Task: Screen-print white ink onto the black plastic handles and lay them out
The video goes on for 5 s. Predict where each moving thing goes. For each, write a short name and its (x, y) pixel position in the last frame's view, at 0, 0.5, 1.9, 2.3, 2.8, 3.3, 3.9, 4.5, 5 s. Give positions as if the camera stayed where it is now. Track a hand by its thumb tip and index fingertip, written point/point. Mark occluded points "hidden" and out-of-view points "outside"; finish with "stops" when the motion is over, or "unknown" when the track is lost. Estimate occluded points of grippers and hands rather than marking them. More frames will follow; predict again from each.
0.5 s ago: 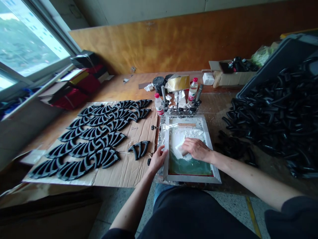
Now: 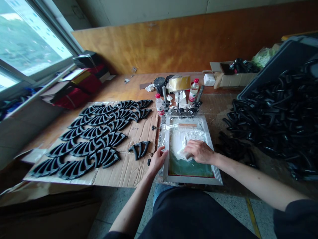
aluminium screen-printing frame: (189, 148) (198, 137) (203, 110) (205, 108) (189, 148) (188, 148) (190, 149) (204, 111) (204, 111)
small ink-covered squeegee: (184, 153) (180, 100) (180, 100) (180, 100) (180, 100) (183, 154) (181, 128) (182, 100) (182, 100)
black plastic handle: hidden hidden (198, 142) (183, 149) hidden hidden hidden (185, 147) (127, 158)
left hand: (167, 150)/(165, 148) (153, 130)/(162, 130) unknown
right hand: (187, 151)/(184, 152) (209, 111)/(207, 110) (202, 146)/(199, 142) (188, 151)/(179, 148) (197, 127)/(198, 118) (190, 152)/(188, 156) (182, 131)/(177, 122) (189, 149)/(191, 148) (219, 142)/(213, 141)

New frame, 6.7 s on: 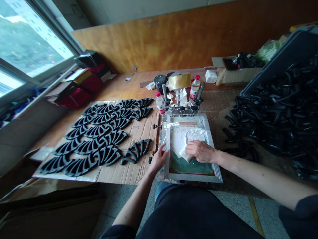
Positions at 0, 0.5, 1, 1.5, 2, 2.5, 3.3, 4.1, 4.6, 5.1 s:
aluminium screen-printing frame: (190, 146) (190, 146) (206, 120) (198, 114) (198, 114) (198, 114) (198, 114) (198, 114) (204, 112) (195, 147)
small ink-covered squeegee: (185, 153) (184, 140) (185, 102) stops
nested bunch of black handles: (143, 147) (143, 147) (143, 147) (141, 145) (138, 147) (135, 125) (142, 124) stops
black plastic handle: (132, 154) (132, 154) (132, 154) (128, 152) (128, 153) (129, 129) hidden hidden hidden (134, 127)
black plastic handle: (127, 160) (127, 160) (127, 160) (124, 159) (125, 159) (125, 133) hidden hidden hidden (130, 130)
black plastic handle: hidden hidden (186, 147) (181, 145) (178, 145) (179, 143) (183, 133) (147, 148) stops
black plastic handle: hidden hidden hidden hidden hidden hidden hidden (227, 130) (183, 145) hidden
left hand: (168, 151)/(166, 145) (168, 150)/(166, 143) (151, 114)/(162, 118) (146, 148)/(143, 144) (148, 150)/(140, 149) (146, 132)/(141, 131) (169, 144)/(170, 144) (149, 152)/(147, 153) (151, 120)/(156, 124) (163, 143)/(166, 140)
right hand: (192, 150)/(189, 155) (185, 144)/(181, 141) (209, 125)/(209, 128) (190, 147)/(194, 148) (190, 148)/(194, 149) (189, 147)/(194, 149) (188, 141)/(189, 143) (227, 132)/(225, 127) (190, 150)/(180, 145) (216, 126)/(211, 124)

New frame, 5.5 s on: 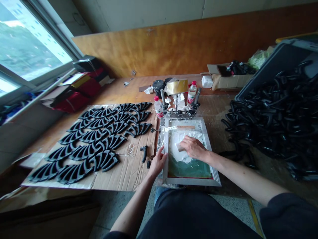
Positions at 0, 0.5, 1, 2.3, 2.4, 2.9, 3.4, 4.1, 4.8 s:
aluminium screen-printing frame: (188, 150) (189, 151) (197, 135) (204, 111) (204, 111) (190, 151) (188, 150) (189, 150) (203, 112)
small ink-covered squeegee: (179, 147) (181, 157) (179, 103) (179, 103) (179, 103) (179, 103) (179, 152) (179, 131) (180, 103)
left hand: (166, 154)/(164, 147) (166, 153)/(164, 148) (154, 129)/(162, 129) (147, 133)/(147, 137) (147, 126)/(152, 130) (163, 151)/(164, 147) (167, 154)/(164, 148) (164, 152)/(163, 145) (176, 144)/(181, 149)
right hand: (184, 148)/(183, 150) (184, 156)/(183, 157) (210, 118)/(208, 119) (189, 151)/(183, 148) (186, 152)/(179, 150) (208, 128)/(206, 123) (185, 151)/(184, 154) (181, 136)/(176, 127) (187, 152)/(188, 152)

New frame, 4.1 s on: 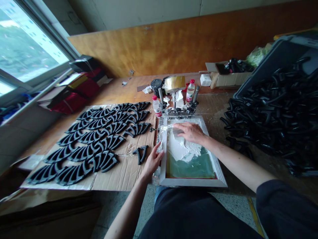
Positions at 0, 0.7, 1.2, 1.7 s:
aluminium screen-printing frame: (188, 149) (201, 111) stops
small ink-covered squeegee: (178, 130) (178, 102) stops
black plastic handle: hidden (182, 146) (160, 154) (135, 162)
black plastic handle: (231, 142) (231, 142) (231, 142) (181, 149)
left hand: (163, 151)/(162, 144) (175, 143)/(180, 147) unknown
right hand: (179, 135)/(175, 126) (186, 150)/(187, 150) (228, 142)/(231, 141) (188, 149)/(181, 147)

